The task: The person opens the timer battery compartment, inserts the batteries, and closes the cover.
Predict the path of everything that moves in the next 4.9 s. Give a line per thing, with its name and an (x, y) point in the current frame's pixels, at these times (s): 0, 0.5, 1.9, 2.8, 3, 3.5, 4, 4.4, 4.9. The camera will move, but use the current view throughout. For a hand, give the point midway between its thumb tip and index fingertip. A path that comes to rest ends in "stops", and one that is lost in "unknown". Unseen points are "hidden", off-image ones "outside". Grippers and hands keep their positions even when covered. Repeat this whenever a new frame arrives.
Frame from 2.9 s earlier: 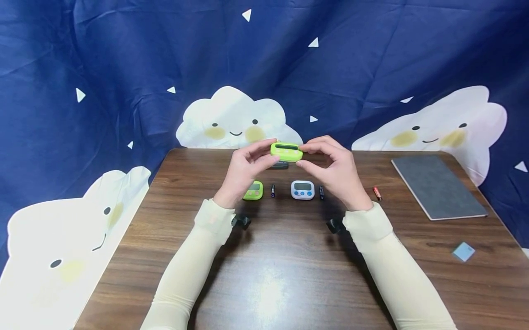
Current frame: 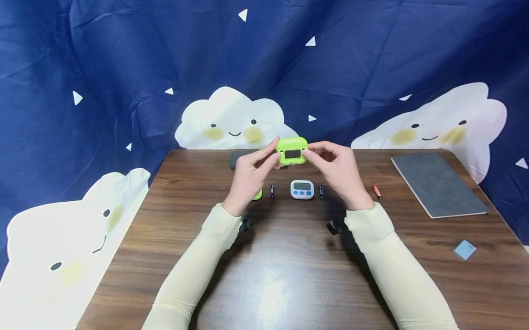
lime green digital timer: (292, 151) (292, 154) (290, 151) (287, 149) (286, 149) (287, 155) (297, 165) stops
lime green battery cover: hidden hidden hidden hidden hidden (297, 154) (307, 168) stops
left hand: (286, 147) (289, 154) (284, 152) (288, 151) (288, 152) (290, 157) (300, 166) stops

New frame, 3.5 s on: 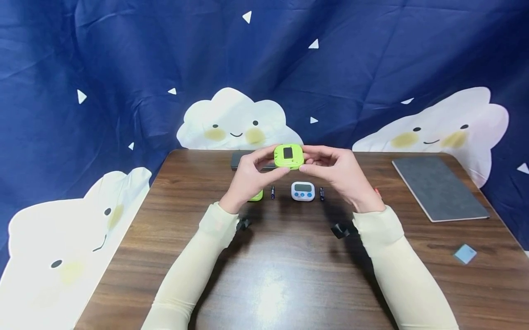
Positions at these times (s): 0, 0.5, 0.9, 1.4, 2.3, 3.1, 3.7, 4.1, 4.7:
lime green digital timer: (288, 156) (298, 166) (300, 168) (298, 167) (295, 163) (295, 163) (294, 162) stops
lime green battery cover: (298, 156) (308, 170) (310, 170) (311, 170) (372, 205) (378, 222) stops
left hand: (292, 158) (301, 168) (303, 167) (302, 169) (299, 165) (299, 164) (298, 163) stops
right hand: (307, 158) (312, 161) (313, 160) (314, 161) (375, 200) (385, 216) (387, 197) stops

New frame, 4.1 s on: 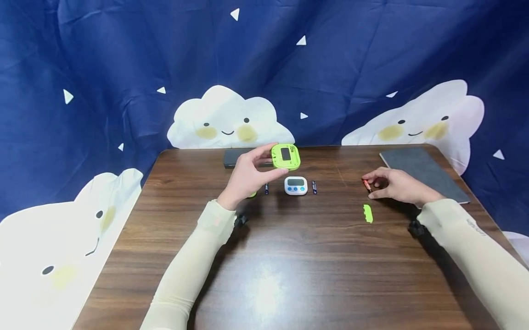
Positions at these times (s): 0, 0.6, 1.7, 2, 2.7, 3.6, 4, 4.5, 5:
red battery: (367, 185) (367, 186) (304, 158) (301, 158) (296, 157) (297, 158) (298, 157) (297, 159) (289, 151)
right hand: (371, 188) (372, 188) (310, 160) (306, 161) (303, 159) (303, 158) (303, 158) (312, 154) (359, 191)

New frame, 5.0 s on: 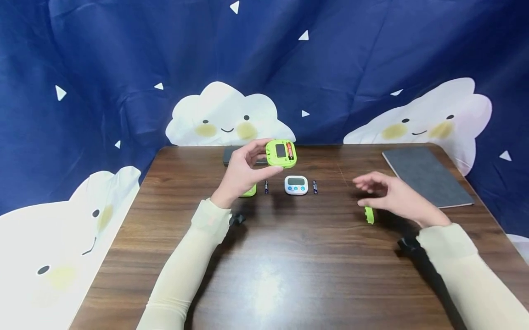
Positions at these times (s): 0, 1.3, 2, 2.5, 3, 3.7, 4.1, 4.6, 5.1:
lime green battery cover: (369, 214) (367, 213) (334, 181) (294, 149) (286, 151) stops
right hand: (361, 192) (372, 215) (340, 180) (303, 149) (296, 149) (294, 146) (299, 140) stops

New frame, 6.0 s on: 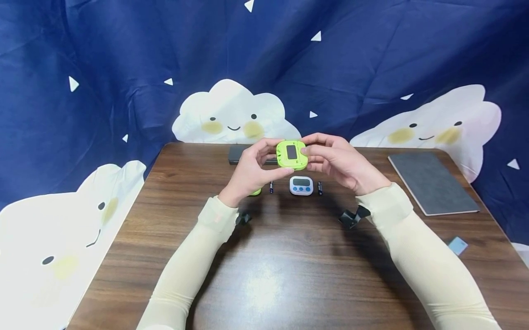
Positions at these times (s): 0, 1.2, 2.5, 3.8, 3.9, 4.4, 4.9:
lime green digital timer: (292, 155) (289, 153) (297, 151) (298, 152) (298, 152) (299, 153) (339, 172)
left hand: (294, 157) (291, 155) (291, 154) (296, 155) (296, 155) (296, 156) (337, 174)
right hand: (306, 148) (304, 158) (316, 151) (315, 154) (313, 156) (313, 156) (352, 174)

